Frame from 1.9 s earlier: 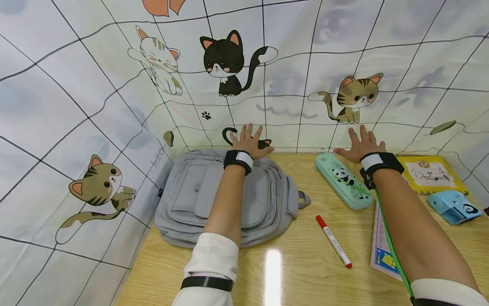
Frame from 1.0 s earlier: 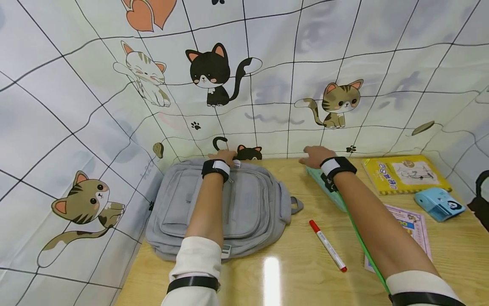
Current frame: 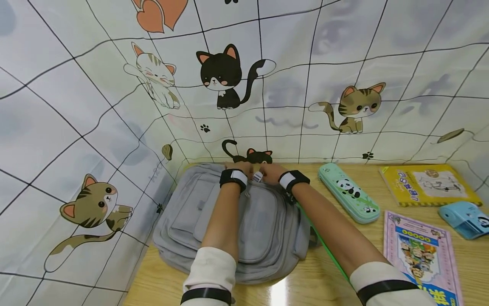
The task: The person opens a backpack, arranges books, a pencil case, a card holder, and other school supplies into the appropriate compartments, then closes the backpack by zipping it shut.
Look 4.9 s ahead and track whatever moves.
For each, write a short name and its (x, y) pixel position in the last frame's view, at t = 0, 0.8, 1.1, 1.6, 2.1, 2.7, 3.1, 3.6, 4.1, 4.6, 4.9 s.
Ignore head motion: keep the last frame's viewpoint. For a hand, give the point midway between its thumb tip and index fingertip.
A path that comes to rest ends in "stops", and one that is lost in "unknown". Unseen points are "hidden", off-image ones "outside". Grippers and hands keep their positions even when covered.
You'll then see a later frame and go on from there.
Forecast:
gray backpack: (233, 223) (239, 227) (239, 228) (260, 236) (275, 245) stops
left hand: (253, 179) (232, 171) (224, 174) (235, 180) (243, 188) (243, 186) (267, 182) (277, 190) stops
right hand: (264, 177) (280, 187) (290, 198) (308, 198) (321, 196) (333, 186) (302, 181) (281, 183) stops

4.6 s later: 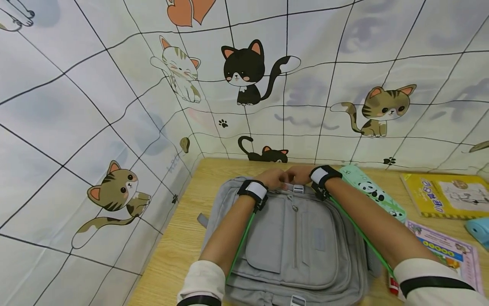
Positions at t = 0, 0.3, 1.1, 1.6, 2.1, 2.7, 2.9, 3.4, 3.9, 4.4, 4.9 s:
left hand: (291, 187) (290, 187) (309, 186) (315, 191) (318, 191) (346, 204) (346, 203) (346, 202) (346, 202) (353, 206) (380, 258)
right hand: (291, 183) (294, 184) (320, 187) (336, 193) (352, 201) (362, 208) (366, 213) (378, 234) (384, 253) (384, 260) (384, 245)

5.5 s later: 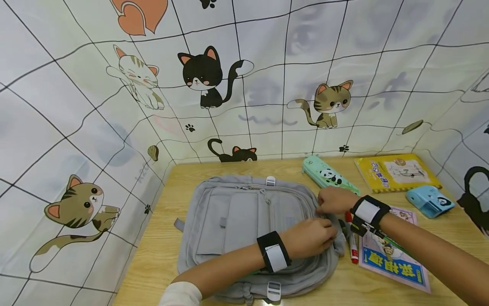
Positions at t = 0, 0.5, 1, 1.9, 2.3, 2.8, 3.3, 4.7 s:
gray backpack: (260, 231) (260, 233) (260, 232) (259, 231) (259, 230) (257, 223) (259, 223) (275, 227)
left hand: (335, 241) (337, 254) (339, 271) (331, 284) (323, 284) (273, 284) (212, 194) (249, 178)
right hand: (325, 211) (324, 210) (323, 211) (320, 206) (303, 188) (319, 217) (286, 176) (316, 194)

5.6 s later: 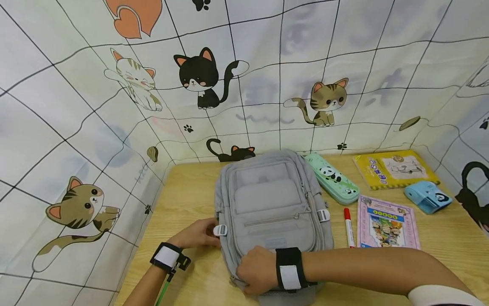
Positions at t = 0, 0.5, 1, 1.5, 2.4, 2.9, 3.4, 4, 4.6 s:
left hand: (224, 238) (225, 233) (230, 271) (232, 275) (217, 254) (218, 236) (218, 225) (216, 217) (221, 209)
right hand: (251, 286) (240, 281) (242, 276) (247, 281) (248, 278) (248, 277) (248, 276) (249, 276) (253, 269)

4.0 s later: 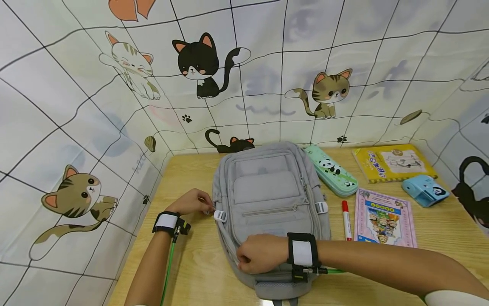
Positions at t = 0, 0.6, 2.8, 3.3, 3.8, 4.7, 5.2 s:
pink cartoon book: (385, 224) (385, 224) (387, 234) (347, 247) (292, 265) (278, 211) (269, 212)
left hand: (215, 209) (220, 202) (238, 172) (239, 172) (239, 171) (242, 176) (243, 176)
right hand: (248, 267) (252, 260) (386, 207) unknown

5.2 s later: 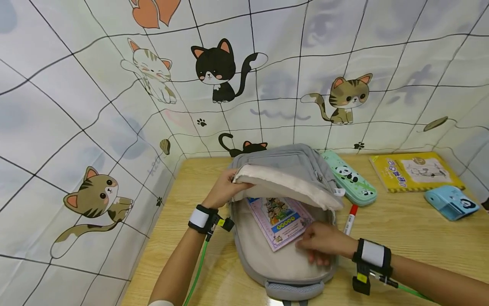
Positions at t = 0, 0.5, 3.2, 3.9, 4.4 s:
pink cartoon book: (283, 218) (274, 220) (282, 208) stops
yellow book: (416, 172) (416, 172) hidden (415, 148) (366, 144)

